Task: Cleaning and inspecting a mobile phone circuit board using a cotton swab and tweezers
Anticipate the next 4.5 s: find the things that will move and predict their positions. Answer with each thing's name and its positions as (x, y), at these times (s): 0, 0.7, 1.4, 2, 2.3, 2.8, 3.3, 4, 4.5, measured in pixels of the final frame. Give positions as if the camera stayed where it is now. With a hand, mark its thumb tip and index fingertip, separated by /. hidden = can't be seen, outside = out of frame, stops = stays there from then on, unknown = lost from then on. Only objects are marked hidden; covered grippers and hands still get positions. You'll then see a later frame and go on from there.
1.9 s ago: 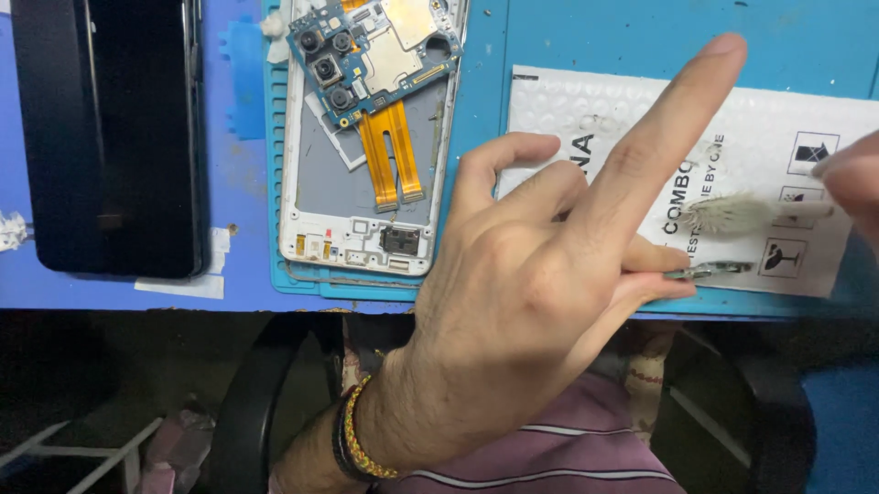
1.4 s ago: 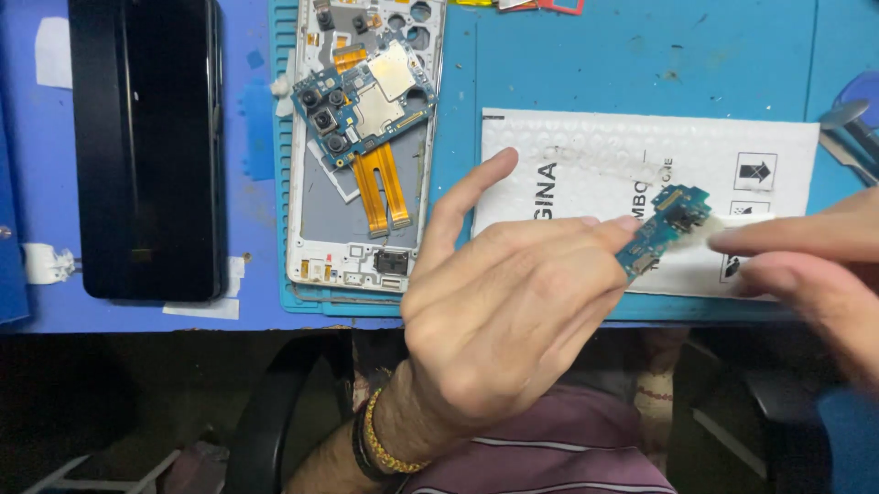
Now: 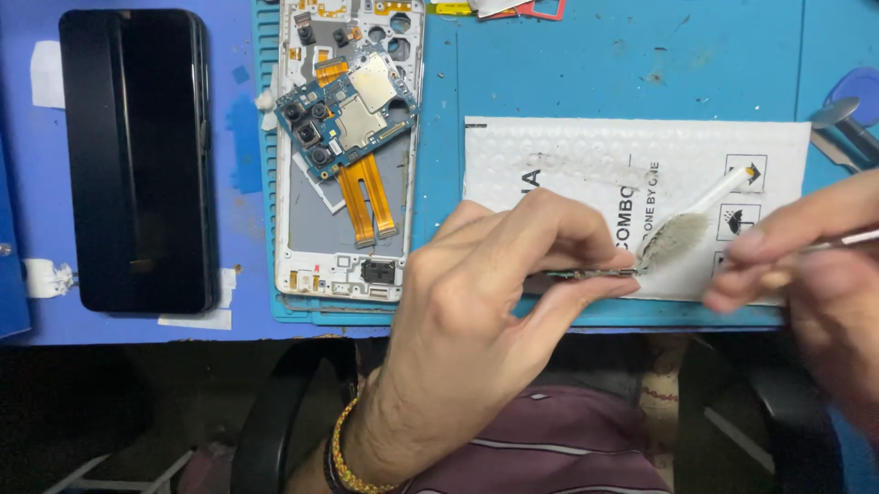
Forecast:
small teal circuit board: (588, 273) (576, 275) (567, 277) (567, 284) (568, 286) (570, 286) (571, 284) (580, 280) (572, 283)
metal tweezers: (831, 244) (726, 302) (725, 289) (725, 295) (726, 292) (722, 301) (726, 300) (742, 308) (733, 303)
left hand: (638, 281)/(600, 262) (577, 266)/(584, 268) (573, 266)/(573, 271) (563, 265)/(568, 283) (561, 265)/(571, 284) (558, 262)/(574, 285) (550, 270)/(571, 281) (572, 264)/(574, 276) (576, 272)/(568, 283)
right hand: (812, 245)/(752, 241) (786, 308)/(719, 287) (744, 287)/(718, 277) (738, 314)/(764, 299) (738, 291)/(705, 279) (752, 338)/(768, 307) (781, 295)/(711, 287) (764, 312)/(728, 296) (783, 324)/(750, 290)

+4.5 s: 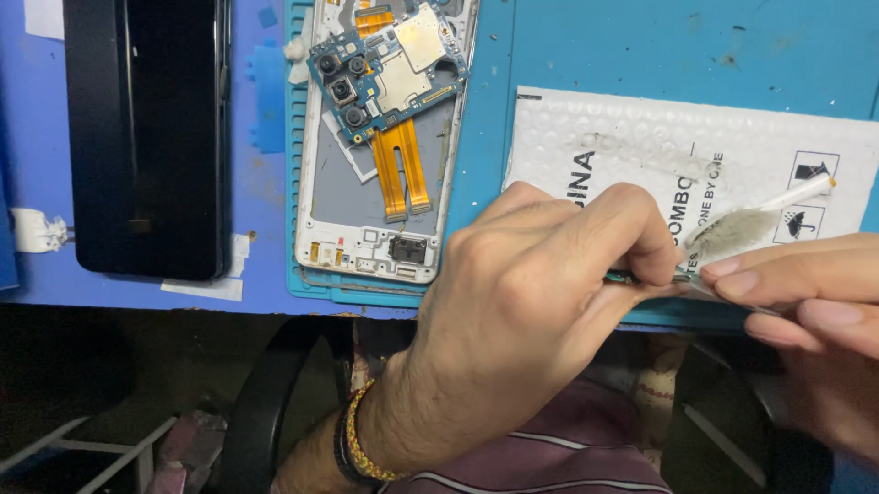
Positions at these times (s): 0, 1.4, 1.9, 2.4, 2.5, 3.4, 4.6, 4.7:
left hand: (644, 267)/(638, 279) (644, 280)/(642, 279) (652, 275)/(645, 282) (631, 271)/(640, 282) (631, 271)/(640, 282) (646, 280)/(645, 285) (653, 277)/(642, 291) (658, 281)/(642, 288)
right hand: (830, 336)/(798, 298) (810, 308)/(752, 292) (792, 319)/(769, 299) (817, 338)/(814, 313) (816, 333)/(818, 307) (817, 327)/(839, 314) (815, 308)/(762, 294) (825, 314)/(759, 295)

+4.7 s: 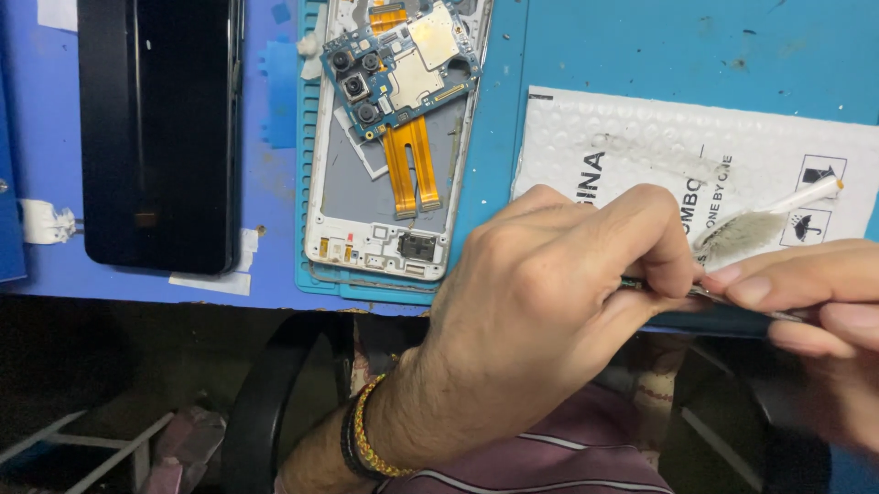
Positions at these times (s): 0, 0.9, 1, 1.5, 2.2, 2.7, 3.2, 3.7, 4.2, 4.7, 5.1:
left hand: (669, 279)/(654, 285) (704, 282)/(661, 282) (706, 280)/(664, 280) (649, 275)/(661, 282) (665, 266)/(650, 288) (678, 275)/(653, 289) (689, 279)/(657, 287) (684, 278)/(658, 282) (654, 273)/(652, 289) (700, 282)/(655, 287) (690, 282)/(660, 284)
right hand: (831, 316)/(763, 297) (824, 306)/(765, 302) (830, 309)/(759, 297) (801, 305)/(759, 298) (830, 309)/(772, 301) (818, 315)/(762, 308) (827, 326)/(782, 297) (826, 307)/(760, 296) (839, 299)/(769, 298) (836, 317)/(776, 300) (813, 321)/(765, 303)

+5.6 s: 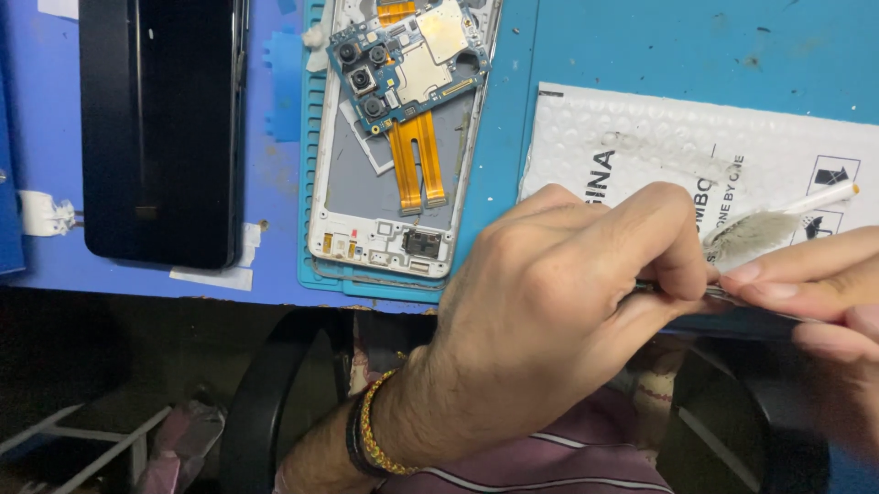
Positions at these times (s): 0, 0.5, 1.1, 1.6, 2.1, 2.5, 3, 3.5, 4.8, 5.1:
small teal circuit board: (654, 287) (657, 287) (652, 288) (651, 288) (656, 288) (654, 289) (656, 288) (677, 286) (682, 274) (687, 283)
metal tweezers: (797, 318) (796, 316) (793, 318) (796, 321) (795, 322) (793, 323) (800, 311) (789, 306) hidden outside
left hand: (701, 277)/(664, 290) (693, 278)/(666, 292) (689, 275)/(663, 290) (698, 282)/(662, 294) (694, 282)/(669, 284) (696, 274)/(664, 293) (710, 283)/(666, 287) (728, 297)/(704, 237) (728, 304)/(674, 182) (730, 314)/(683, 153)
right hand: (832, 313)/(776, 302) (830, 316)/(775, 304) (848, 302)/(771, 304) (830, 332)/(785, 305) (809, 309)/(766, 310) (842, 299)/(762, 304) (836, 325)/(783, 297) (813, 327)/(823, 300) unknown

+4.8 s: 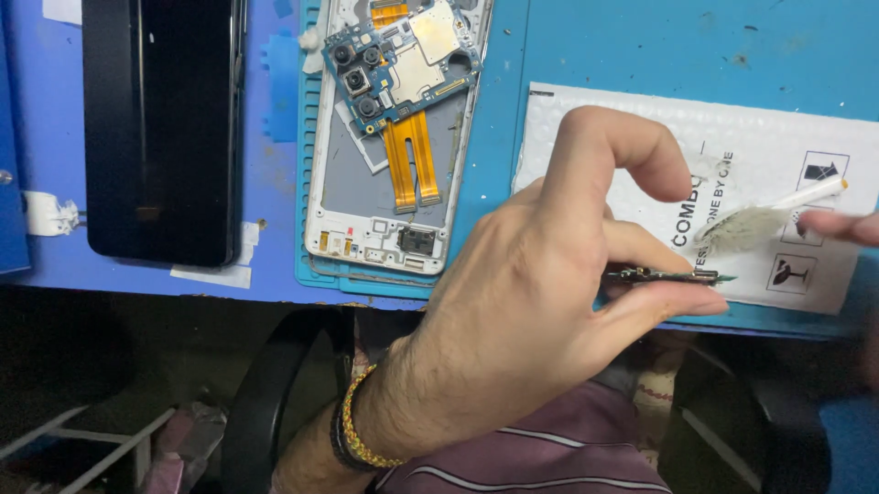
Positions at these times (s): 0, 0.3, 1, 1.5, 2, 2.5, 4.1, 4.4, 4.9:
small teal circuit board: (668, 276) (673, 284) (723, 245) (717, 231) (713, 227) (705, 229) (728, 231) (740, 242) (736, 245)
metal tweezers: hidden outside outside (819, 258) (794, 280) (775, 288) (828, 246) (840, 274) (828, 281)
left hand: (713, 305)/(658, 186) (716, 315)/(666, 158) (736, 253)/(759, 191) (712, 238)/(732, 198) (710, 235)/(728, 195) (712, 243)/(724, 203) (714, 249)/(735, 210) (708, 241)/(746, 230) (707, 247)/(748, 232)

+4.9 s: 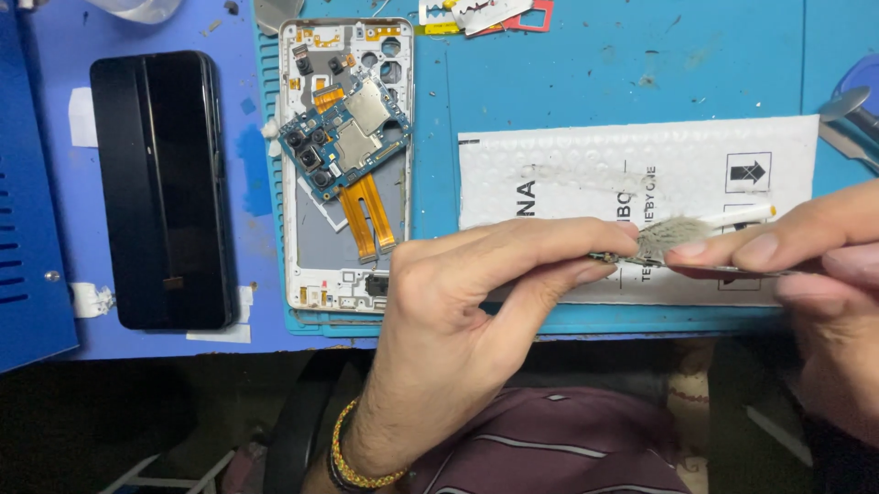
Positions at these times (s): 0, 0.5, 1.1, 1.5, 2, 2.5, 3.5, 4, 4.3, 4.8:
small teal circuit board: (621, 258) (555, 248) (599, 278) (596, 275) (590, 277) (595, 293) (590, 336) (588, 320) (580, 310) hidden
metal tweezers: (762, 272) (766, 273) (770, 274) (756, 295) (757, 291) (739, 301) (735, 302) (744, 299) (734, 283) (727, 285)
left hand: (599, 263)/(626, 246) (556, 251)/(550, 233) (588, 269)/(602, 273) (569, 265)/(599, 265) (556, 266)/(595, 266) (603, 298)/(608, 291) (613, 357)/(616, 340) (615, 339)/(619, 328) (616, 323)/(618, 314) (588, 305)/(616, 303)

